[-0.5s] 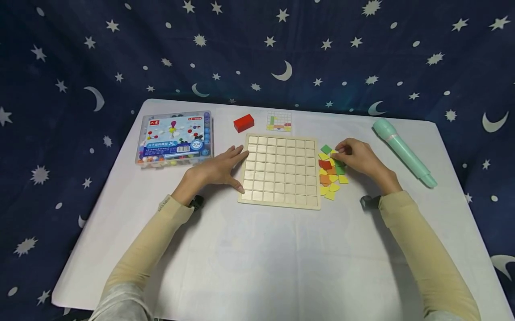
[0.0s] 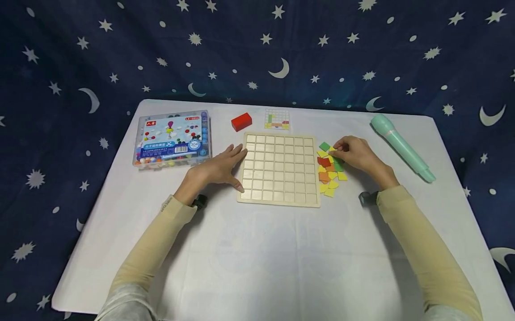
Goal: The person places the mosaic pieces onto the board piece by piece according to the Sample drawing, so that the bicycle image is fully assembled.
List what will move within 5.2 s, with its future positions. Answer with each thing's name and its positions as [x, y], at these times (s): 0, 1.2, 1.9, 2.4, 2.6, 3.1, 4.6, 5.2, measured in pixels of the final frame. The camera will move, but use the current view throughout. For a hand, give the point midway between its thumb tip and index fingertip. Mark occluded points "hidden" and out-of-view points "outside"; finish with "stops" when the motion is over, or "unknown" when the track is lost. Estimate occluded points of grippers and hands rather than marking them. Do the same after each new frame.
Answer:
yellow mosaic piece: [332, 150] [327, 147] [310, 144] [297, 142] [292, 144] [278, 153] [266, 157] [267, 157]
right hand: [336, 152] [331, 147] [311, 145] [297, 143] [294, 144] [280, 150] [265, 155] [270, 157]

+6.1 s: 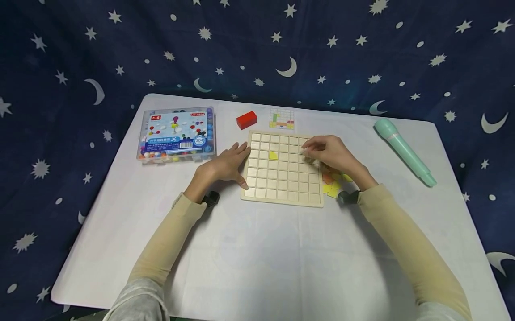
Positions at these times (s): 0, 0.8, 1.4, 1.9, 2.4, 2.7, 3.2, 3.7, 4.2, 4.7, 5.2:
green square mosaic piece: hidden [328, 146] [327, 146] [325, 147] [301, 147] [289, 148] [275, 150] [265, 154] stops
right hand: [307, 151] [333, 141] [330, 145] [328, 140] [305, 147] [293, 147] [279, 149] [269, 153] [267, 154] [268, 153] [277, 149]

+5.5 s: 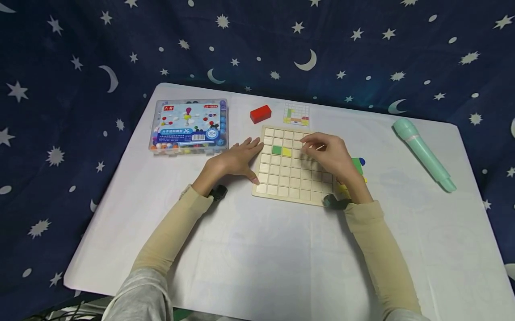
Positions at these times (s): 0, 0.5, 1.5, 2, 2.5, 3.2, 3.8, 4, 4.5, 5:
green square mosaic piece: [356, 161] [356, 161] [356, 161] [356, 162] [358, 162] [360, 149] [343, 145] [334, 145] [312, 151] [294, 153]
right hand: [305, 145] [337, 139] [361, 159] [360, 163] [362, 163] [367, 146] [349, 143] [341, 143] [317, 148] [297, 153]

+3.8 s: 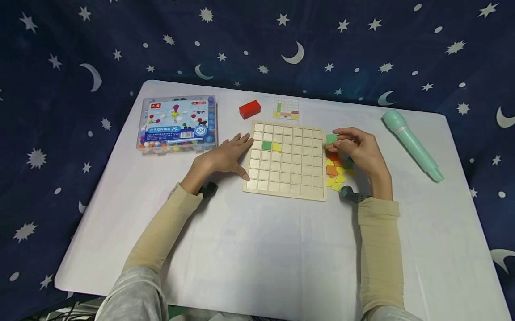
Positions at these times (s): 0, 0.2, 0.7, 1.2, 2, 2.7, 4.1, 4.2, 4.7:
green square mosaic piece: [332, 138] [323, 139] [301, 145] [283, 148] [267, 153] stops
right hand: [338, 136] [330, 137] [306, 142] [287, 148] [269, 153] [269, 154] [314, 157] [319, 158] [342, 160]

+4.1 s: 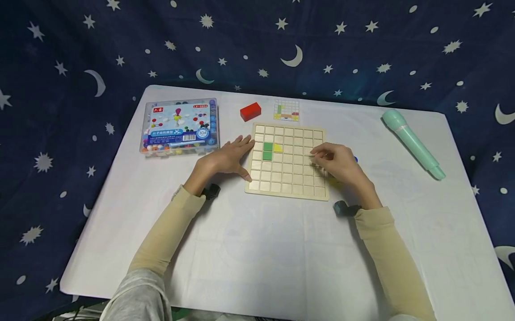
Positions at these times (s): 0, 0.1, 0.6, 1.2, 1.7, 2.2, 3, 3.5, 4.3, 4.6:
green square mosaic piece: hidden hidden hidden [349, 163] [350, 163] [350, 164] [334, 161] [321, 160] [301, 162] [293, 163]
right hand: [315, 157] [320, 158] [342, 159] [351, 162] [352, 164] [354, 162] [336, 161] [324, 161] [304, 161] [297, 163]

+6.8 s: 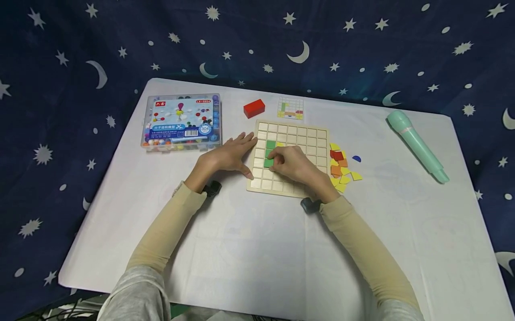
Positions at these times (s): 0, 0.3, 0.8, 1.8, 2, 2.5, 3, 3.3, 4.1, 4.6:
right hand: [270, 165] [271, 164] [281, 160] [317, 142] [327, 139] [344, 140] [339, 145] [338, 147] stops

